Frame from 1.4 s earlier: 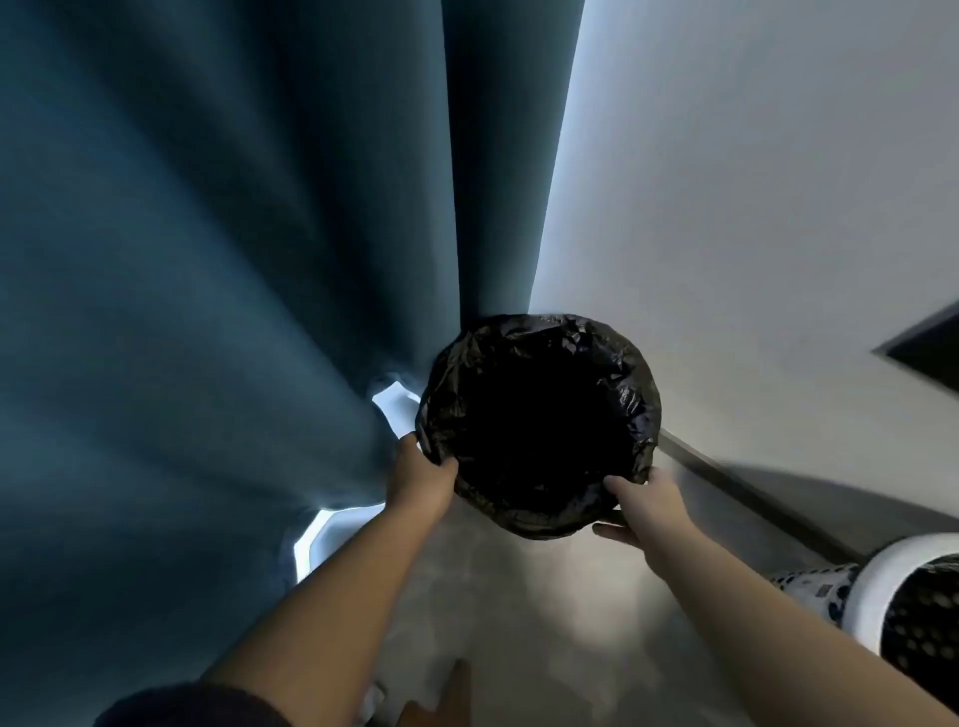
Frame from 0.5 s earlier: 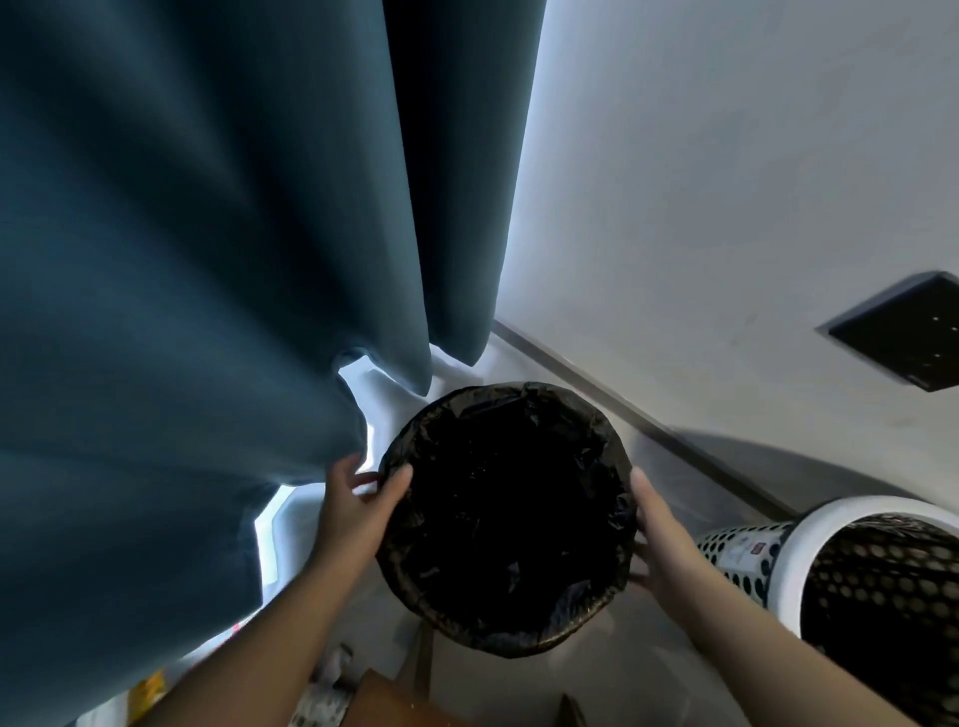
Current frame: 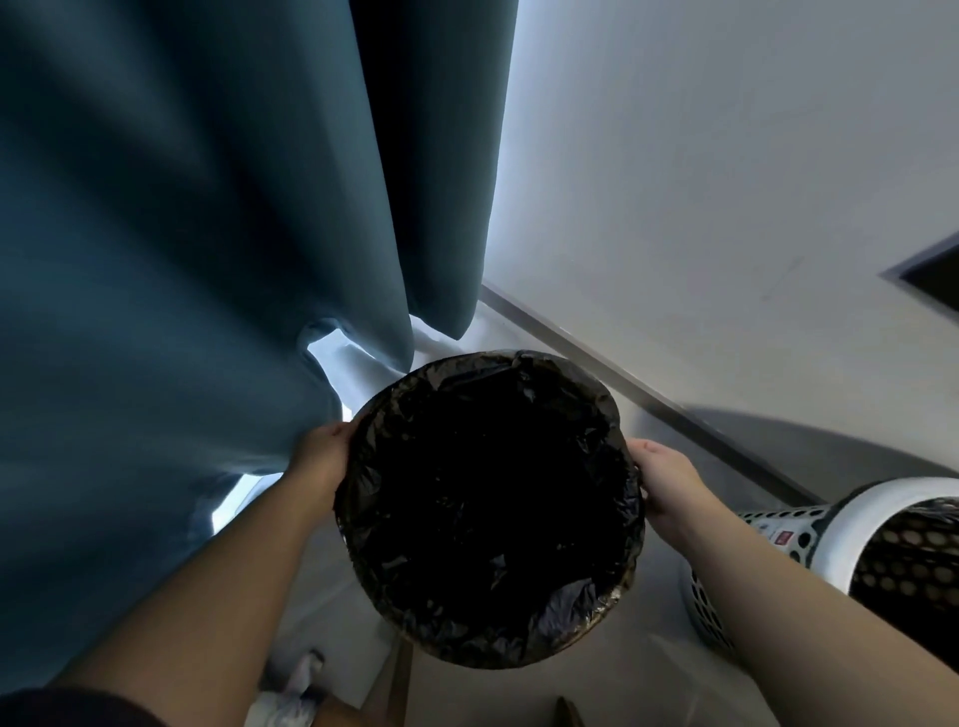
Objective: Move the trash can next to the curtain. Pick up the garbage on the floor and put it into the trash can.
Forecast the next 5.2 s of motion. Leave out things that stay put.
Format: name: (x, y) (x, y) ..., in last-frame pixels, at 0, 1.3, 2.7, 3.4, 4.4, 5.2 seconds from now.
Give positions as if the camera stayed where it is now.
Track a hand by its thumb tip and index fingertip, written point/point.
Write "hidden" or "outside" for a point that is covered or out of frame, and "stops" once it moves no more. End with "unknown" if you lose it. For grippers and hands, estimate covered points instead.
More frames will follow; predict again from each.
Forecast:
trash can with black liner: (490, 507) (493, 487) hidden hidden outside outside
left hand: (368, 419)/(376, 438) (318, 537)/(309, 522) unknown
right hand: (608, 442)/(599, 455) (648, 558)/(631, 565) unknown

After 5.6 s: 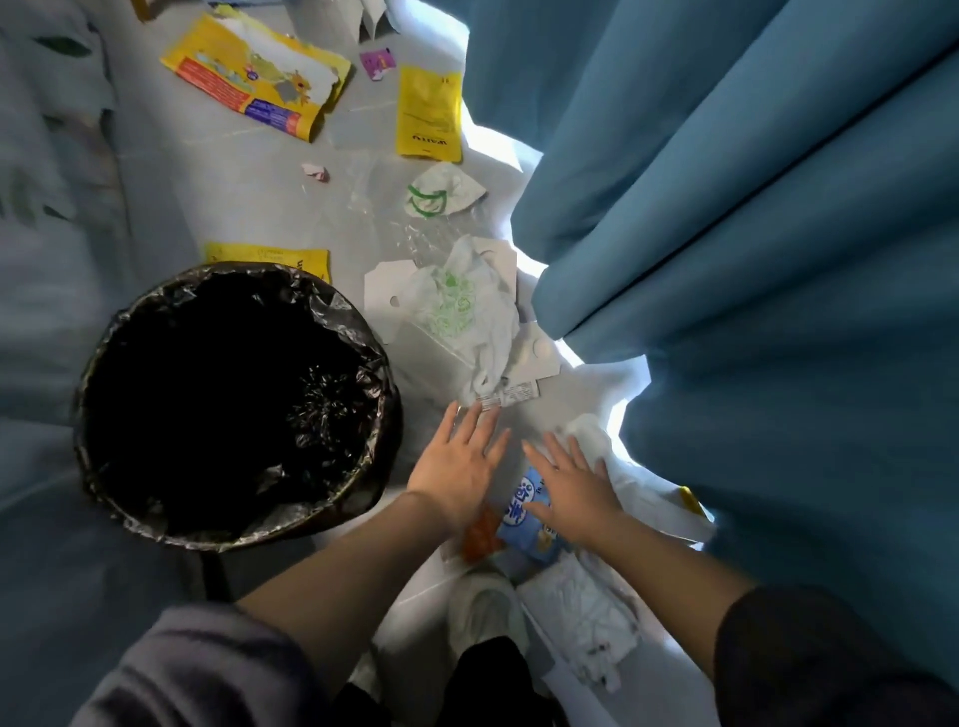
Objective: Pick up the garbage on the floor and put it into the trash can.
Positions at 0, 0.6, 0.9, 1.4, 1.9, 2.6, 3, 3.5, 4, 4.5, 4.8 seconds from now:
orange and clear wrapper: (478, 537) (478, 537) (478, 537) (478, 537) (478, 537) (478, 537) (463, 534) (462, 505) (347, 416) (188, 383) (225, 381)
white plastic mailer with barcode: (580, 615) (580, 615) (580, 615) (580, 615) (561, 552) (549, 523) (547, 512) (566, 510) (523, 446) (297, 344) (298, 347)
blue snack packet: (529, 514) (529, 514) (529, 514) (529, 514) (530, 474) (507, 452) (500, 456) stops
left hand: (488, 471)/(508, 416) (469, 437)/(478, 390) (473, 478)/(491, 433) (457, 535)/(469, 474) (470, 498)/(494, 464) (455, 485)/(475, 454) (455, 473)/(468, 455) (469, 485)/(471, 473) (317, 443)/(324, 423) (143, 375)/(145, 376) (180, 373)/(190, 374)
right hand: (524, 495)/(526, 436) (498, 450)/(497, 398) (546, 512)/(539, 452) (562, 597)/(570, 538) (558, 517)/(554, 501) (544, 483)/(539, 479) (529, 473)/(522, 470) (556, 472)/(551, 467) (542, 396)/(586, 400) (316, 309)/(335, 300) (313, 335)/(321, 328)

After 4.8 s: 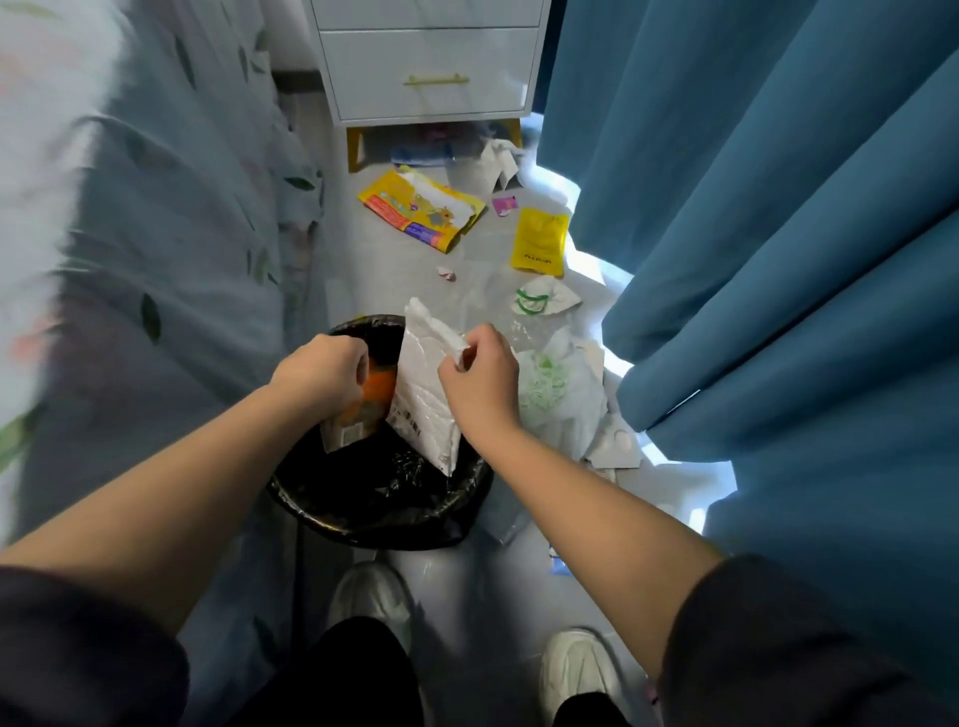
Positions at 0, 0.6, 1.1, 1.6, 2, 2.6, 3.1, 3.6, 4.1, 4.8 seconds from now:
orange and clear wrapper: (361, 408) (382, 444) stops
white plastic mailer with barcode: (427, 385) (441, 424) stops
blue snack packet: (559, 561) (559, 561) (559, 561) (559, 561) (578, 534) (574, 536) (578, 535) (597, 544) (654, 497) (628, 399)
clear flat plastic bag: (506, 513) (506, 513) (506, 513) (506, 513) (506, 513) (523, 501) (535, 500) (576, 520) (601, 493) (521, 396)
left hand: (350, 382)/(359, 382) (430, 391)/(428, 367) (575, 486)/(568, 459) (543, 498)/(497, 449) (509, 496)/(512, 457) (521, 506)/(516, 494) (542, 532)/(544, 508) (568, 506)/(566, 505) (600, 463)/(613, 450) (497, 370)/(496, 366)
right hand: (454, 365)/(465, 358) (521, 394)/(540, 347) (668, 543)/(679, 500) (601, 534)/(622, 496) (596, 527)/(621, 499) (589, 528)/(607, 519) (609, 519)/(617, 524) (630, 533)/(636, 529) (684, 509)/(685, 483) (667, 426)/(667, 406)

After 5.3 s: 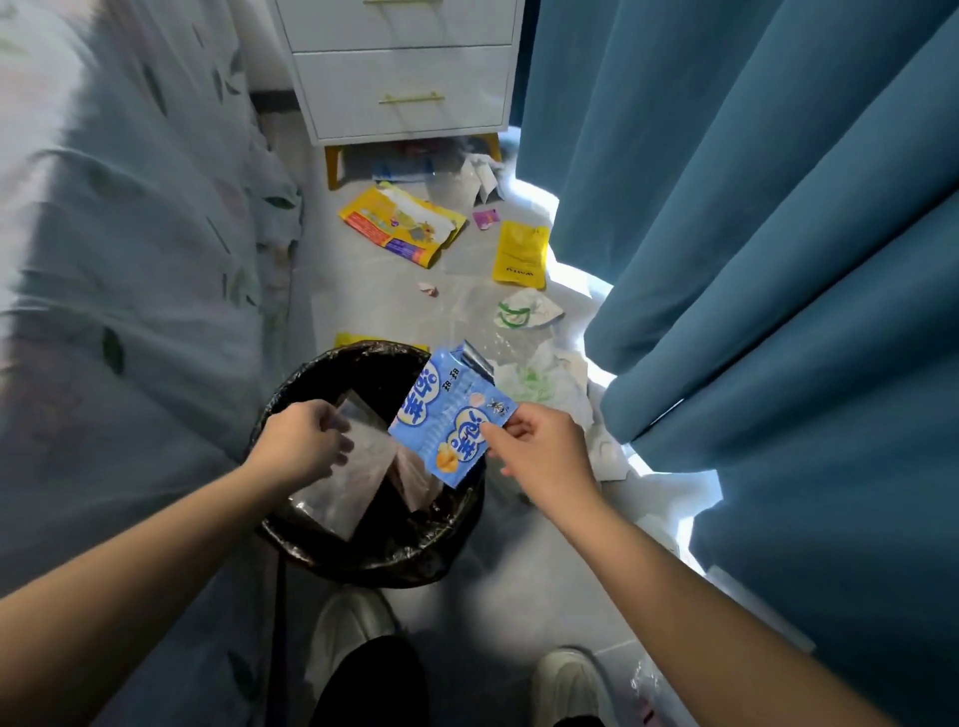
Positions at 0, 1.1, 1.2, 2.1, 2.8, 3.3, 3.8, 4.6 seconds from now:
blue snack packet: (451, 415) (400, 481) (400, 478) (415, 475) stops
clear flat plastic bag: (348, 472) (379, 454) (380, 451) (382, 472) stops
white molded plastic tray: (664, 559) (664, 559) (664, 559) (664, 559) (664, 559) (664, 559) (628, 553) (604, 511)
translucent zip bag: (760, 603) (760, 603) (760, 603) (760, 603) (760, 603) (713, 597) (661, 588) (689, 570)
left hand: (331, 437)/(344, 435) (371, 500)/(377, 461) (376, 491)/(379, 448) (593, 533)/(610, 492) (597, 563)/(602, 524) (618, 579)/(609, 532) (613, 557)/(587, 528) (616, 500)/(596, 495)
right hand: (483, 427)/(484, 438) (409, 459)/(410, 460) (413, 446)/(407, 433) (707, 621)/(695, 562) (737, 606)/(724, 560) (673, 584)/(667, 585) (636, 558)/(633, 558) (671, 554)/(682, 559)

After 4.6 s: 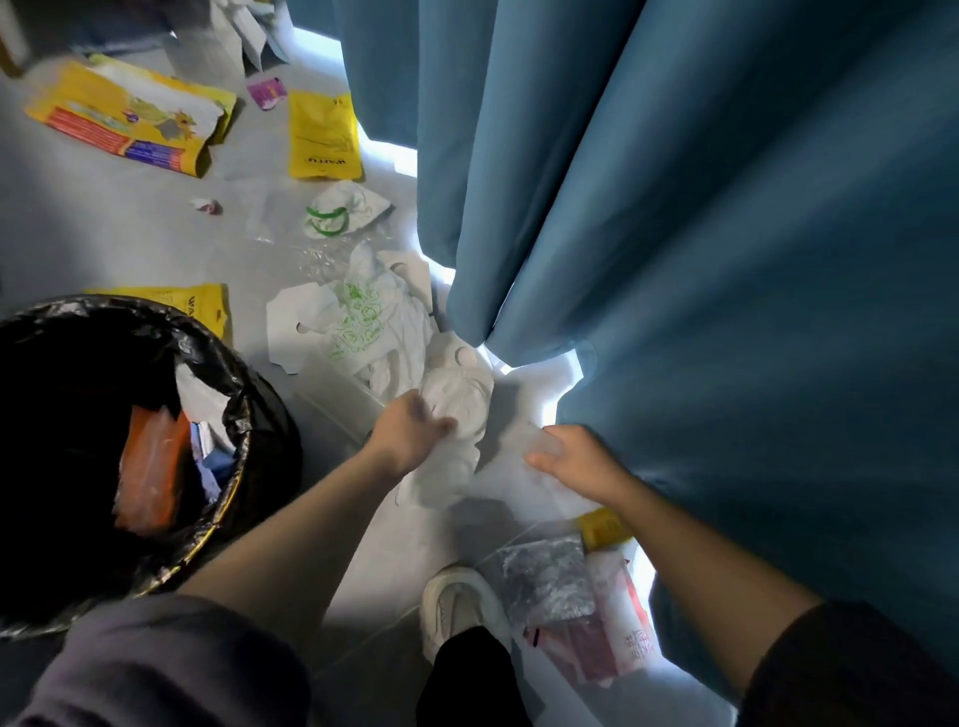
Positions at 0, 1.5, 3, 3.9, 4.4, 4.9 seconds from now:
white molded plastic tray: (448, 432) (123, 428) (139, 432) stops
translucent zip bag: (536, 472) (97, 488) (197, 443) stops
crinkled clear plastic wrapper: (545, 580) (545, 580) (545, 580) (539, 528) (526, 510) (504, 479)
pink and white plastic pouch: (604, 622) (604, 622) (604, 622) (577, 551) (578, 528) (560, 519)
left hand: (457, 417)/(430, 419) (47, 438)/(3, 416) (431, 513)/(439, 475) (513, 528)/(498, 490) (497, 497)/(493, 500) (459, 465)/(458, 476)
right hand: (526, 455)/(540, 456) (127, 440)/(174, 425) (596, 564)/(604, 528) (572, 509)/(581, 504) (581, 501)/(589, 504) (579, 492)/(596, 499)

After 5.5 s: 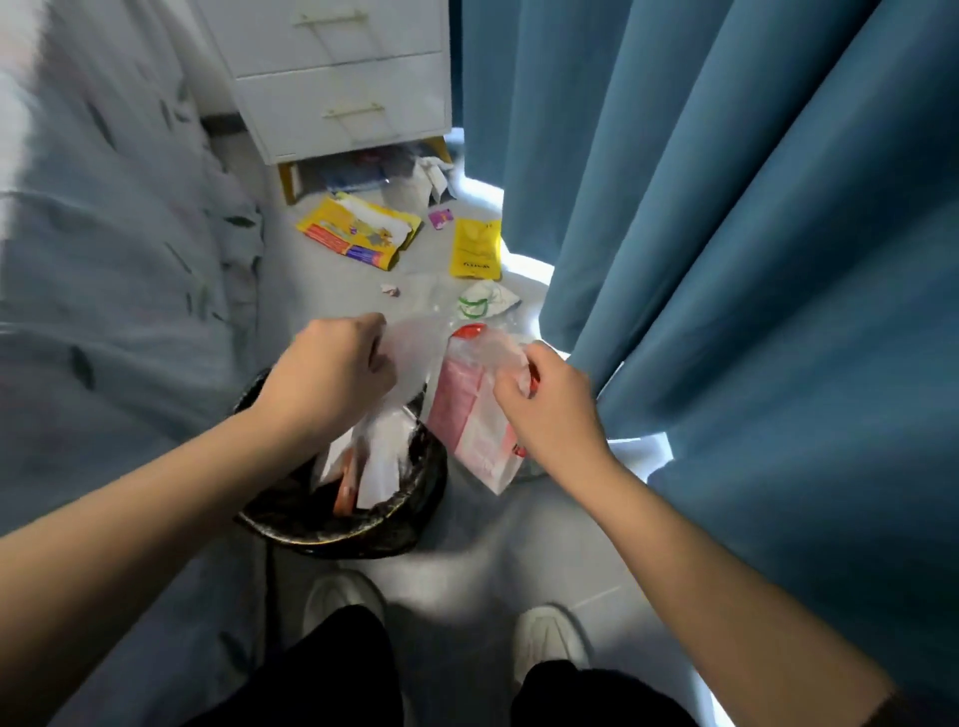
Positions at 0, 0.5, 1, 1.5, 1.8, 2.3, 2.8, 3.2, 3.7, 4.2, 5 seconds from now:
crinkled clear plastic wrapper: (411, 352) (318, 426) hidden hidden hidden hidden hidden hidden hidden hidden hidden
pink and white plastic pouch: (479, 405) (355, 443) (373, 456) (373, 456) (373, 456) hidden hidden hidden hidden hidden hidden
pink torn wrapper strip: (644, 714) (644, 714) (644, 714) (644, 714) (644, 714) (623, 680) (679, 585) (673, 617) (635, 580) (601, 545) (635, 495)
small yellow sachet: (708, 572) (708, 572) (708, 572) (708, 572) (708, 572) (708, 572) (691, 564) (679, 576) (648, 536) (617, 507) (663, 478)
white cardboard insert with round holes: (558, 425) (558, 425) (558, 425) (558, 425) (558, 425) (558, 425) (558, 425) (558, 425) (558, 425) (556, 440) (593, 400)
left hand: (380, 355)/(358, 361) (319, 429)/(292, 422) (393, 408)/(372, 359) (556, 495)/(544, 452) (577, 554)/(573, 521) (567, 585)/(569, 556) (586, 560)/(593, 544) (557, 551)/(563, 537) (543, 503)/(566, 466) (541, 466)/(550, 443) (574, 433)/(589, 409)
right hand: (510, 376)/(533, 394) (356, 417)/(379, 396) (444, 428)/(453, 378) (605, 560)/(613, 542) (657, 654)/(664, 619) (633, 726)/(641, 699) (672, 577)/(684, 590) (691, 587)/(701, 570) (654, 550)/(661, 554) (619, 515)/(626, 517) (651, 468)/(663, 477)

